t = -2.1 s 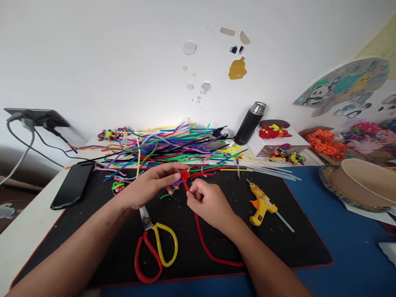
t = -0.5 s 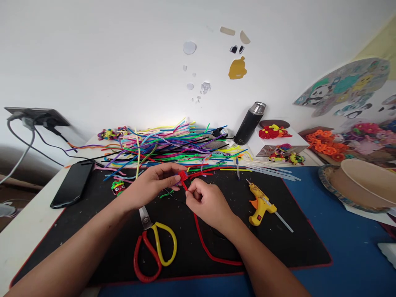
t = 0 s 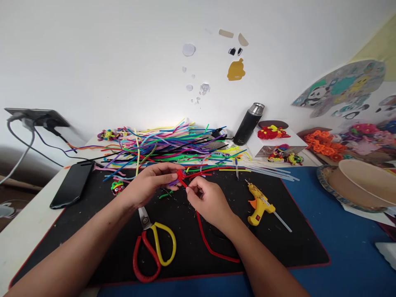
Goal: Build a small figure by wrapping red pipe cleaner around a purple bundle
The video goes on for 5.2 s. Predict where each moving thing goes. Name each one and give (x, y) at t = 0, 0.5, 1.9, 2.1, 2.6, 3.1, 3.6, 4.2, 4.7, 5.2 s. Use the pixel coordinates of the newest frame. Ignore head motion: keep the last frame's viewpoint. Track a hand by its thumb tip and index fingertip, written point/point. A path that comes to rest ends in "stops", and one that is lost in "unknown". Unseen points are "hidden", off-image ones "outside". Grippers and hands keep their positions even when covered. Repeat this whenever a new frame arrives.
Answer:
purple pipe cleaner bundle figure: (178, 179) (178, 180) (179, 185) (180, 186) (181, 190) stops
long red pipe cleaner: (202, 234) (213, 227) (222, 229) (221, 229) (221, 228) (221, 227) (221, 227) (220, 227) stops
left hand: (181, 177)/(183, 169) (180, 175)/(182, 168) (181, 180)/(185, 173) (181, 182)/(185, 174) (181, 184)/(186, 176) (182, 187)/(186, 178) stops

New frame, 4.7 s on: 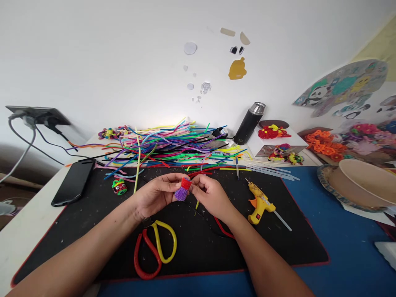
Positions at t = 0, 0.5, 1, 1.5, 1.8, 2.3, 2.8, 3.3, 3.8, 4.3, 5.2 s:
purple pipe cleaner bundle figure: (183, 191) (184, 190) (184, 190) (184, 191) (183, 190) (181, 189) (183, 192) (182, 187) (184, 176) (184, 177) (184, 180)
long red pipe cleaner: (218, 224) (218, 224) (217, 222) (216, 222) (215, 221) (210, 216) (206, 218) (209, 215) (210, 214) (207, 215) (216, 220)
left hand: (183, 186)/(187, 177) (184, 186)/(186, 177) (184, 186)/(186, 176) (184, 186)/(186, 177) (184, 185)/(186, 176) (182, 184)/(184, 176) (184, 185)/(184, 178) (185, 177)/(185, 178) (188, 183)/(180, 171) (189, 182)/(187, 173) (188, 180)/(187, 176)
right hand: (186, 185)/(190, 191) (187, 185)/(190, 190) (188, 185)/(191, 189) (187, 185)/(191, 190) (186, 185)/(190, 191) (188, 183)/(188, 186) (188, 185)/(185, 184) (190, 183)/(190, 184) (191, 180)/(193, 183) (188, 183)/(191, 185) (187, 182)/(190, 187)

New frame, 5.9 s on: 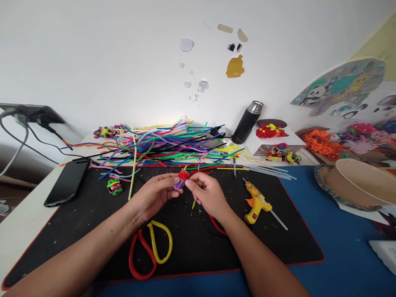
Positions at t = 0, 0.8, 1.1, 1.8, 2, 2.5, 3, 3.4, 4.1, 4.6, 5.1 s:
purple pipe cleaner bundle figure: (181, 181) (182, 183) (183, 185) (179, 185) (178, 184) (174, 180) (175, 182) (172, 178) stops
left hand: (182, 181)/(182, 177) (183, 183)/(187, 175) (185, 182)/(189, 179) (185, 194)/(191, 179) (183, 193)/(189, 179) (178, 189)/(183, 173) (177, 188)/(184, 174) (174, 183)/(178, 169) (178, 184)/(179, 171) (177, 187)/(181, 174) (178, 186)/(181, 173)
right hand: (184, 181)/(187, 186) (186, 181)/(185, 180) (184, 182)/(185, 186) (179, 187)/(184, 189) (179, 187)/(182, 189) (182, 185)/(182, 185) (179, 187)/(177, 180) (182, 184)/(179, 187) (184, 183)/(181, 188) stops

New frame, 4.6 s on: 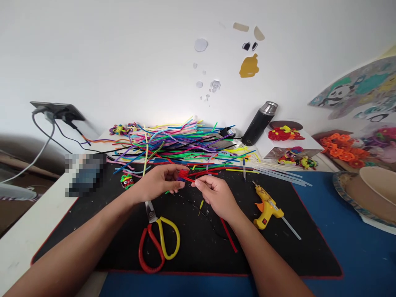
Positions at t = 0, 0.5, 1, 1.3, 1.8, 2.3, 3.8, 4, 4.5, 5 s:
purple pipe cleaner bundle figure: (181, 176) (183, 178) (184, 180) (186, 184) (187, 188) (187, 189) (189, 187) (187, 184) stops
long red pipe cleaner: (224, 224) (224, 224) (224, 224) (223, 225) (221, 223) (221, 223) (216, 227) (217, 225) (219, 222) (219, 221)
left hand: (187, 185)/(190, 173) (187, 185)/(190, 172) (187, 186)/(192, 172) (189, 189)/(195, 175) (188, 193)/(198, 180) (188, 194)/(200, 181) (189, 192)/(196, 177) (187, 189)/(192, 172) stops

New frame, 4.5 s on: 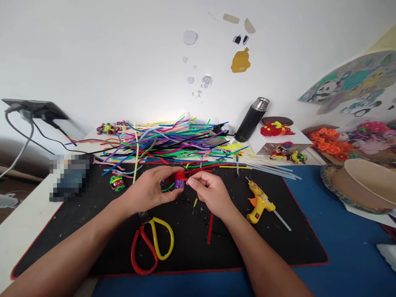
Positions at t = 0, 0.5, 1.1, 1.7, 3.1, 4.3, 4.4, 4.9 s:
purple pipe cleaner bundle figure: (179, 181) (179, 182) (182, 184) (183, 187) (182, 183) (184, 187) stops
long red pipe cleaner: (212, 219) (212, 219) (214, 219) (210, 213) (212, 216) (211, 214) (208, 211) (206, 216)
left hand: (180, 189)/(185, 171) (180, 190)/(185, 172) (183, 192)/(186, 175) (186, 198)/(191, 173) (183, 191)/(187, 172) (186, 197)/(189, 174) (186, 198)/(190, 173) (189, 197)/(190, 174)
right hand: (186, 179)/(189, 185) (188, 178)/(190, 184) (187, 179)/(189, 186) (189, 180)/(181, 192) (187, 180)/(190, 185) (189, 179)/(190, 191) (190, 179)/(185, 193) (184, 180)/(185, 190)

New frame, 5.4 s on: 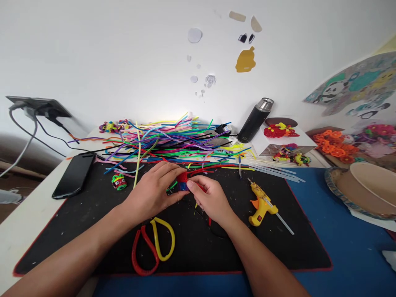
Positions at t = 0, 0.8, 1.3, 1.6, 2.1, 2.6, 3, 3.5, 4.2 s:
long red pipe cleaner: (210, 221) (188, 179) (189, 179) (190, 179) (202, 202) (209, 213) (187, 179) stops
left hand: (187, 189)/(190, 173) (184, 185)/(185, 167) (186, 189)/(186, 169) (190, 194)/(189, 173) (191, 200)/(193, 174) (193, 189)/(192, 172) (190, 194)/(192, 173) (186, 186)/(188, 169) (188, 187)/(188, 169)
right hand: (187, 181)/(185, 186) (192, 178)/(190, 189) (193, 177)/(192, 188) (191, 177)/(193, 189) (193, 181)/(181, 194) (195, 174)/(198, 190) (188, 180)/(187, 191) (190, 179)/(191, 189) (193, 175)/(192, 187)

